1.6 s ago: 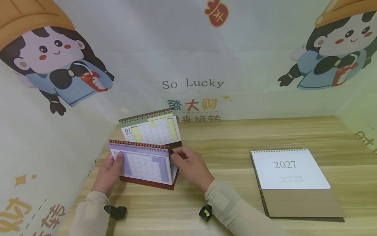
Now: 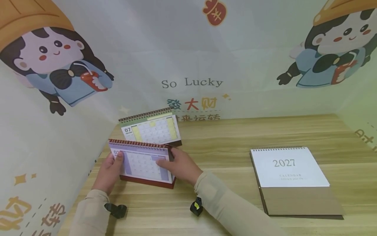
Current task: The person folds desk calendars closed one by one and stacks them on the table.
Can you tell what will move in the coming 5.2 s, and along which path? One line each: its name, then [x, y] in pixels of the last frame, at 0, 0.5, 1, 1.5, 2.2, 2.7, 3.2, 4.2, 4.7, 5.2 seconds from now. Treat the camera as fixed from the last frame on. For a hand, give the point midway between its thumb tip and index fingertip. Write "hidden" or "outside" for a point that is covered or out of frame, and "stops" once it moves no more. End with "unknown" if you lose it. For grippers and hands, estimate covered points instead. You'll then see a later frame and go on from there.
right hand: [158, 153] [166, 166] [162, 166] [161, 169] [159, 172] [160, 175] [168, 166] [153, 159] [153, 157] [155, 144]

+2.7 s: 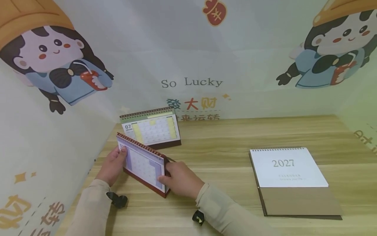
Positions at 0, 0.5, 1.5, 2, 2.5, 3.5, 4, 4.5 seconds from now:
left hand: [127, 142] [128, 142] [127, 142] [128, 142] [128, 141] [128, 143] [128, 143] [108, 129]
right hand: [159, 174] [168, 166] [152, 158] [153, 156] [155, 144] [152, 151] stops

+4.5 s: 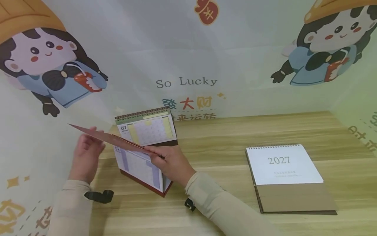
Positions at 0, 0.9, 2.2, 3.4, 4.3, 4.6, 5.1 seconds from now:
red 2027 desk calendar: [140, 165] [137, 166] [141, 167] [140, 166] [132, 152] [135, 157] [136, 157]
left hand: [103, 131] [112, 143] [125, 136] [124, 142] [120, 140] [121, 141] [120, 144]
right hand: [147, 149] [144, 150] [149, 152] [151, 163] [151, 156] [150, 158] [152, 152]

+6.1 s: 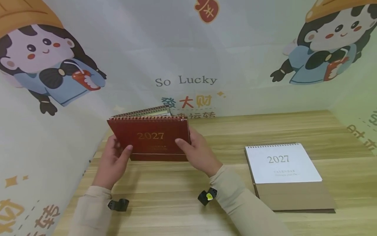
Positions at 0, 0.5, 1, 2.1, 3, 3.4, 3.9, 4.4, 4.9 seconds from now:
red 2027 desk calendar: [151, 139] [174, 134] [189, 130] [205, 166] [207, 174] stops
left hand: [130, 138] [148, 136] [161, 141] [175, 158] [178, 168] [181, 160] [193, 161] stops
right hand: [171, 131] [198, 118] [210, 116] [216, 145] [217, 150] [215, 149] [206, 155] [205, 157] unknown

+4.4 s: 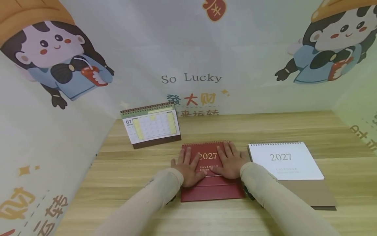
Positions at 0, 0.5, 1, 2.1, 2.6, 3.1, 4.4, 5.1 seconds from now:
red 2027 desk calendar: [210, 170] [210, 171] [210, 171] [211, 171] [211, 171] [212, 165] [287, 167] [288, 170]

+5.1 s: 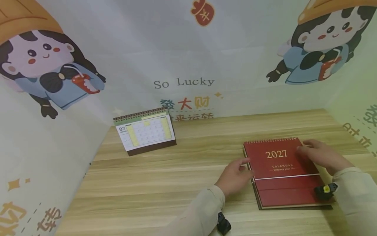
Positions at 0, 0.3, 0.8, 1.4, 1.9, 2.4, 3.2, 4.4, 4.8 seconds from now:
left hand: [242, 161] [206, 149] [144, 141] [105, 140] [114, 130] [121, 127] [125, 128] stops
right hand: [289, 142] [278, 132] [241, 124] [194, 125] [176, 125] [166, 119] [162, 123] stops

